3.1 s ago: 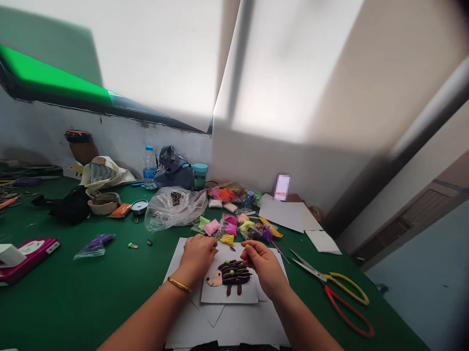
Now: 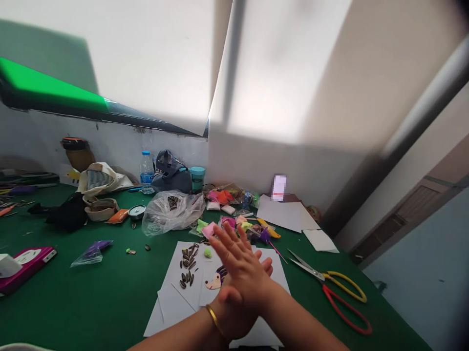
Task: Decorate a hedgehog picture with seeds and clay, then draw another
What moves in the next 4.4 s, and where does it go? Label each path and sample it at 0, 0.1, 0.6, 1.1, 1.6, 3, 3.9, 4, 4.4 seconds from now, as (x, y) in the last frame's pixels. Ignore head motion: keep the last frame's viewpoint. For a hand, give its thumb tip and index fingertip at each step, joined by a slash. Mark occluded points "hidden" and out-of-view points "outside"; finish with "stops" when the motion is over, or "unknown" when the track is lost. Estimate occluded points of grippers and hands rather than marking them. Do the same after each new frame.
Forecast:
small green clay ball: hidden hidden (238, 262) hidden hidden (251, 264) (242, 267) (245, 266) (244, 264)
right hand: (208, 307)/(209, 241) (225, 280)/(221, 231) (244, 263)/(240, 237) (236, 264)/(233, 261) (240, 264)/(235, 261) (252, 266)/(251, 264) (246, 268)/(244, 267) stops

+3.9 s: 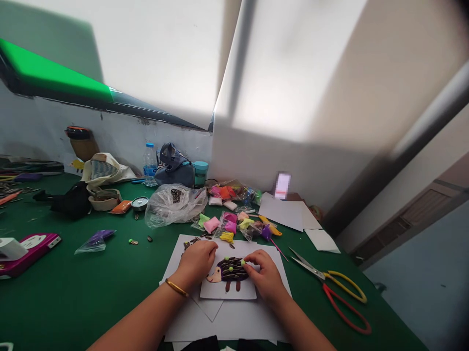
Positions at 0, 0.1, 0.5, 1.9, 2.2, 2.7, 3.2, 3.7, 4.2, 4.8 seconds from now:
green clay lump: (208, 245) (208, 245) (208, 245) (208, 245) (208, 245) (208, 245) (208, 245) (209, 247) (231, 247) hidden
left hand: (213, 249)/(217, 251) (213, 249)/(216, 251) (230, 254)/(232, 253) (238, 259)/(240, 259) (237, 259)/(241, 259) (237, 260)/(241, 260) (236, 261)/(241, 261) (211, 237)/(214, 237) (228, 248)/(228, 248) (240, 260)/(237, 260)
right hand: (246, 263)/(244, 263) (248, 262)/(246, 261) (249, 261)/(247, 261) (249, 263)/(246, 261) (249, 263)/(246, 261) (248, 264)/(246, 263) (247, 264)/(246, 264) (251, 257)/(248, 260) (249, 259)/(245, 251) (248, 258)/(246, 261)

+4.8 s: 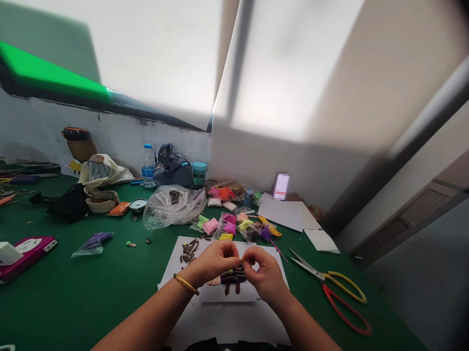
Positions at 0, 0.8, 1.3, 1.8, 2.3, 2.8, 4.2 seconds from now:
left hand: (240, 262)/(236, 262) (217, 247)/(218, 243) (248, 258)/(248, 263) (213, 225)/(237, 227) (211, 225)/(240, 222) (211, 226)/(238, 222) (194, 231)/(209, 229)
right hand: (247, 260)/(246, 262) (244, 260)/(242, 259) (247, 266)/(242, 274) (220, 308)/(219, 253) (225, 343)/(223, 253) outside/(221, 257) (256, 272)/(253, 269)

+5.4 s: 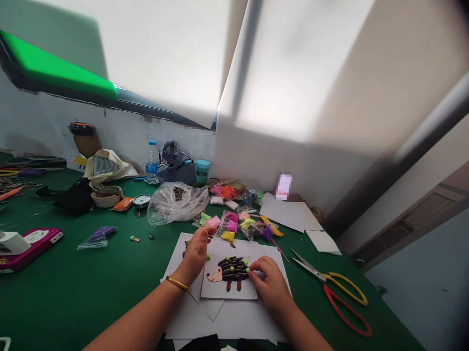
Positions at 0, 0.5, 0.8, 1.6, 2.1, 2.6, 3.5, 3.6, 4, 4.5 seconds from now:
left hand: (206, 231)/(216, 231) (208, 230)/(216, 231) (214, 241)/(213, 242) (246, 262)/(246, 247) (245, 254)/(240, 261) (204, 247)/(214, 245) (212, 241)/(216, 241) stops
right hand: (252, 271)/(250, 273) (250, 271)/(249, 273) (250, 269)/(250, 272) (240, 265)/(237, 269) (241, 254)/(240, 258) (259, 247)/(254, 242) (255, 253)/(251, 252) stops

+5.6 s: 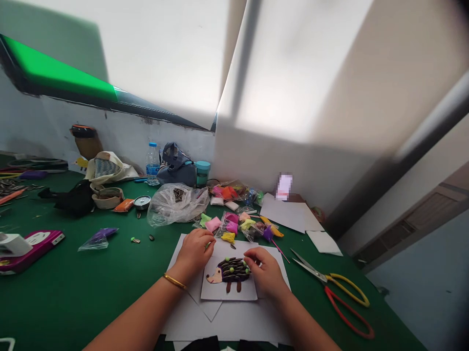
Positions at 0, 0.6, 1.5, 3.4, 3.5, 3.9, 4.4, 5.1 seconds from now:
hedgehog picture card: (229, 274) (229, 274) (229, 274) (155, 254) (155, 254) (148, 246) stops
clear plastic bag of seeds: (178, 204) (178, 204) (178, 204) (178, 204) (178, 204) hidden hidden (192, 197)
left hand: (212, 242)/(216, 243) (213, 242)/(216, 243) (207, 244)/(208, 245) (137, 243)/(141, 239) (142, 241)/(145, 237) unknown
right hand: (247, 257)/(243, 257) (242, 260)/(239, 261) (245, 253)/(242, 256) (255, 250)/(250, 256) (255, 250)/(249, 256) (253, 251)/(249, 258) stops

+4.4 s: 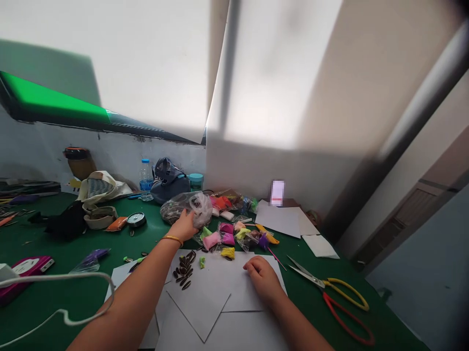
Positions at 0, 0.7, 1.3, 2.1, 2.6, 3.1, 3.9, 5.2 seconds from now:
blank white paper card: (200, 303) (200, 303) (206, 309) (205, 290) (209, 297) stops
light pink clay packet: (212, 240) (212, 240) (212, 240) (212, 240) (212, 240) (216, 234) stops
right hand: (248, 263)/(244, 270) (247, 265)/(244, 272) (237, 284)/(229, 282) (229, 299)/(222, 303) (241, 268)/(235, 265) (236, 250)/(232, 249) (244, 252)/(239, 252) (235, 263)/(232, 262)

